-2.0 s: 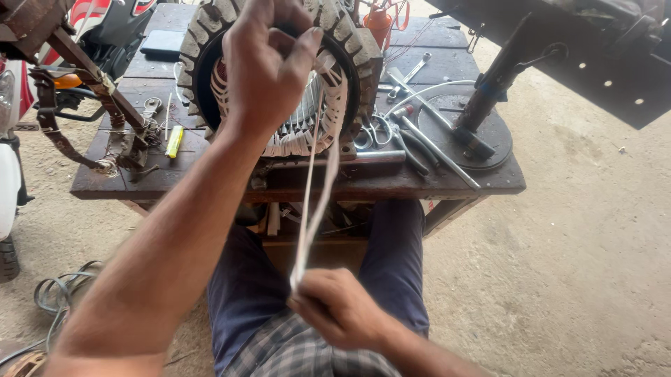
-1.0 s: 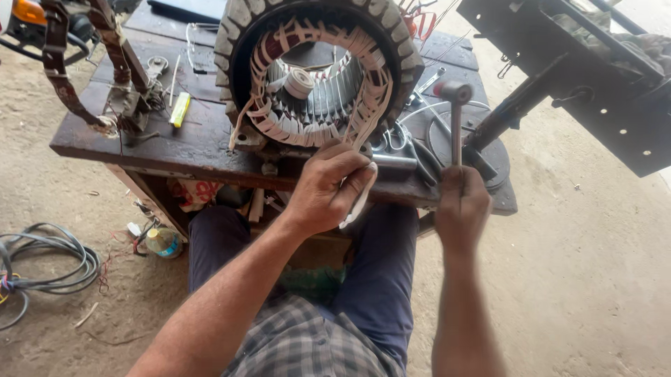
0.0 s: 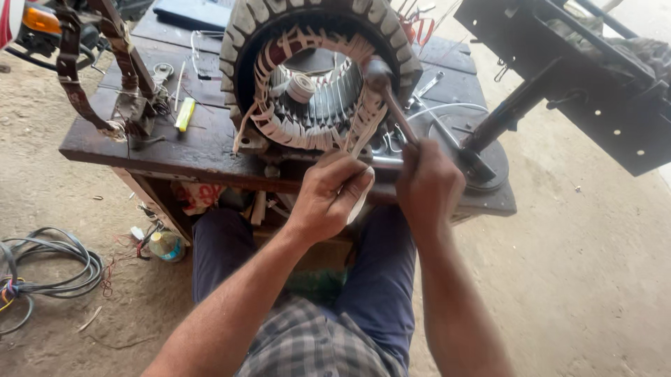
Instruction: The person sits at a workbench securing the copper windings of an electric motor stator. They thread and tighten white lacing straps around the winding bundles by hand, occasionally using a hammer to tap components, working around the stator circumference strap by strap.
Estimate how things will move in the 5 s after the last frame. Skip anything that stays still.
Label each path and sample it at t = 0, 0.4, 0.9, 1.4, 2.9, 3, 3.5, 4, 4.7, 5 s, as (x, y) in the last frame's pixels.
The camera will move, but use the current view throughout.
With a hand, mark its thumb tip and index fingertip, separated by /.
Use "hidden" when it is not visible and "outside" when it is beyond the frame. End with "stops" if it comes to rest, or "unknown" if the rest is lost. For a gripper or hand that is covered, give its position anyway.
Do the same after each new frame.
white lacing strap: (365, 176) (360, 175) (363, 174) (360, 173) (347, 160) (343, 160) (342, 168) (336, 180) (358, 190) (353, 171)
red-tipped metal hammer: (404, 126) (429, 119) (439, 119) (428, 102) (363, 144) (377, 99) (342, 154) (448, 158) (454, 159) hidden
left hand: (368, 174)/(366, 176) (366, 177)/(362, 180) (367, 178)/(366, 178) (363, 174)/(361, 179) (354, 176)/(349, 176) (350, 175)/(346, 175) (345, 174)/(342, 176) (343, 182)/(336, 183) (375, 204)/(376, 187) (353, 87)/(362, 91)
right hand: (410, 145)/(417, 155) (426, 144)/(420, 156) (424, 147)/(410, 160) (423, 131)/(416, 145) (383, 127)/(398, 132) (386, 106)/(405, 98) (377, 133)/(366, 127) (448, 174)/(454, 176) (370, 108)/(361, 118) (421, 70)/(405, 88)

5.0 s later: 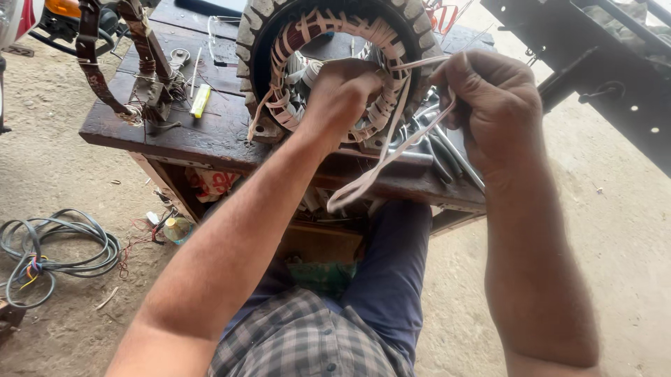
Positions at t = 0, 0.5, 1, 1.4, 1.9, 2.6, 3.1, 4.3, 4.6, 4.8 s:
white lacing strap: (377, 168) (397, 160) (389, 156) (394, 156) (399, 159) (403, 159) (400, 162) (399, 159) (404, 148) (424, 112)
left hand: (380, 75)/(389, 80) (385, 74)/(382, 74) (385, 92)/(381, 95) (384, 74)/(377, 77) (387, 82)/(382, 72) (388, 94)/(388, 96) (387, 79)/(382, 68) (388, 80)/(395, 84) (406, 106)/(396, 124) (413, 100)/(412, 117)
right hand: (462, 57)/(442, 77) (466, 55)/(449, 71) (461, 49)/(446, 65) (468, 50)/(449, 67) (464, 47)/(446, 66) (460, 49)/(443, 65) (463, 47)/(446, 63) (463, 51)/(446, 66) (458, 49)/(441, 63) (455, 46)/(436, 63)

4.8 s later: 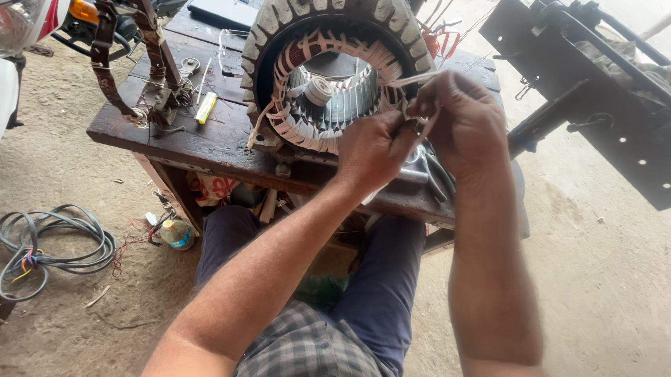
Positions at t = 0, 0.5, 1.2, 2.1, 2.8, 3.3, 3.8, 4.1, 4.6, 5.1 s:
white lacing strap: (423, 134) (403, 143) (401, 141) (408, 138) (398, 91) (406, 99) (383, 178) (394, 184) (374, 178) (377, 168)
left hand: (413, 122)/(411, 138) (404, 107)/(384, 132) (386, 103)/(385, 108) (395, 87)/(394, 120) (383, 112)/(362, 94) (393, 78)/(395, 73) (366, 221)/(353, 221) (399, 246)/(384, 263) (379, 129)/(369, 105) (375, 109)/(378, 109)
right hand: (453, 74)/(435, 89) (467, 62)/(449, 75) (463, 41)/(445, 65) (441, 41)/(426, 61) (452, 16)/(441, 43) (453, 11)/(440, 39) (442, 15)/(436, 45) (430, 43)/(429, 59) (435, 138)/(438, 129) (440, 144)/(457, 134)

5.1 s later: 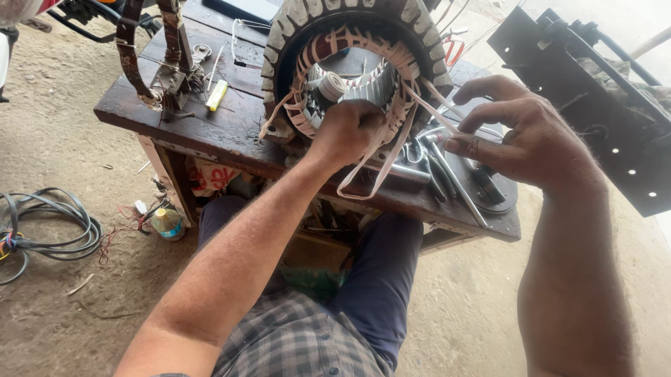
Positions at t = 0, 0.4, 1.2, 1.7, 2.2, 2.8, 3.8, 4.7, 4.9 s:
white lacing strap: (386, 168) (381, 173) (385, 168) (384, 169) (408, 137) (404, 133) (397, 143) (385, 158) (382, 160)
left hand: (385, 113)/(388, 113) (418, 122)/(418, 128) (411, 129)/(402, 102) (406, 131)/(399, 103) (404, 134)/(393, 105) (400, 133)/(390, 105) (377, 122)/(387, 131) (392, 110)/(380, 103) (390, 104)/(388, 105)
right hand: (449, 149)/(464, 141) (417, 159)/(426, 158) (423, 115)/(416, 112) (422, 120)/(412, 114) (419, 124)/(408, 117) (419, 127)/(406, 121) (424, 117)/(411, 115) (412, 91)/(412, 88) (414, 88)/(415, 84)

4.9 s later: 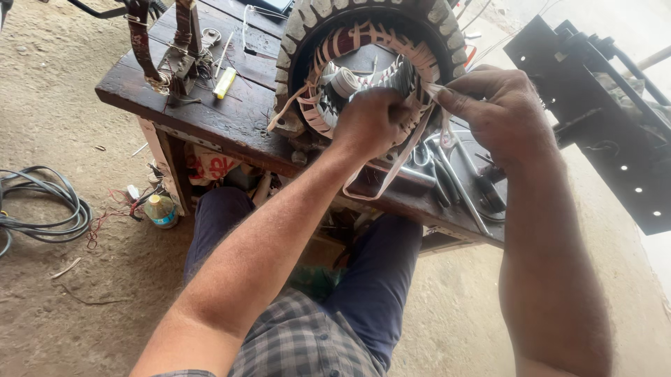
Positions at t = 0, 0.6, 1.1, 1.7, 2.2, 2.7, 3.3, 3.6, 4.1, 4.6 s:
white lacing strap: (398, 162) (370, 185) (366, 189) (378, 191) (412, 179) (406, 173) (412, 165) (408, 159) (418, 136) (417, 137)
red-tipped metal hammer: (472, 171) (472, 171) (472, 171) (472, 171) (472, 171) (481, 158) (453, 168) (456, 171) (431, 146) (439, 153)
left hand: (411, 106)/(407, 107) (340, 201)/(344, 203) (345, 244)/(339, 245) (379, 161)/(378, 159) (406, 132)/(408, 146) (413, 137)/(401, 159) (413, 148)/(398, 165) (407, 149)/(400, 167) (412, 144)/(402, 166) (406, 146)/(398, 167)
right hand: (441, 93)/(441, 88) (435, 110)/(445, 96) (418, 97)/(458, 77) (363, 212)/(369, 215) (469, 181)/(478, 181) (466, 183)/(466, 192) (452, 180)/(433, 176) (449, 184)/(423, 187) (425, 169)/(402, 185) (433, 179)/(405, 187)

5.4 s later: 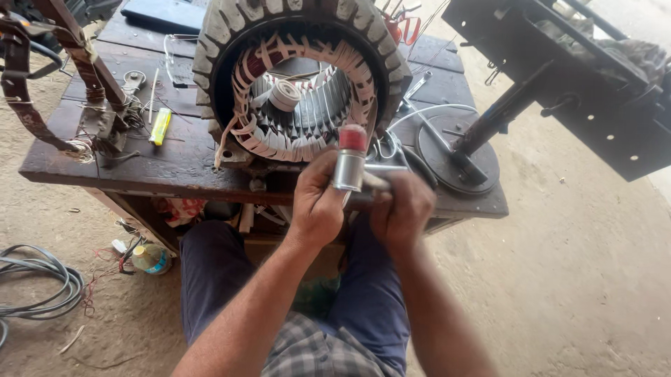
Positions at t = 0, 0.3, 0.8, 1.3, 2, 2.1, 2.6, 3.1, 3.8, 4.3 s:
white lacing strap: (369, 131) (358, 161) (363, 157) (361, 168) (356, 153) (356, 156) (334, 184) (397, 99) (391, 101) (385, 102)
red-tipped metal hammer: (372, 182) (380, 146) (438, 161) (408, 155) (419, 142) (418, 151) (484, 137) (350, 136) (357, 126) (444, 168)
left hand: (348, 164)/(353, 180) (348, 167)/(352, 184) (349, 164)/(354, 185) (347, 165)/(353, 184) (354, 167)/(355, 187) (352, 166)/(355, 185) (480, 135)/(462, 141) (438, 124)/(431, 130) (425, 134)/(415, 149) (434, 139)/(426, 130)
right hand: (383, 174)/(389, 185) (389, 159)/(400, 174) (435, 176)/(404, 192) (409, 175)/(387, 198) (418, 160)/(405, 174) (418, 163)/(411, 176) (498, 179)/(494, 155) (382, 137)/(377, 118) (387, 121)/(366, 98) (468, 179)/(475, 173)

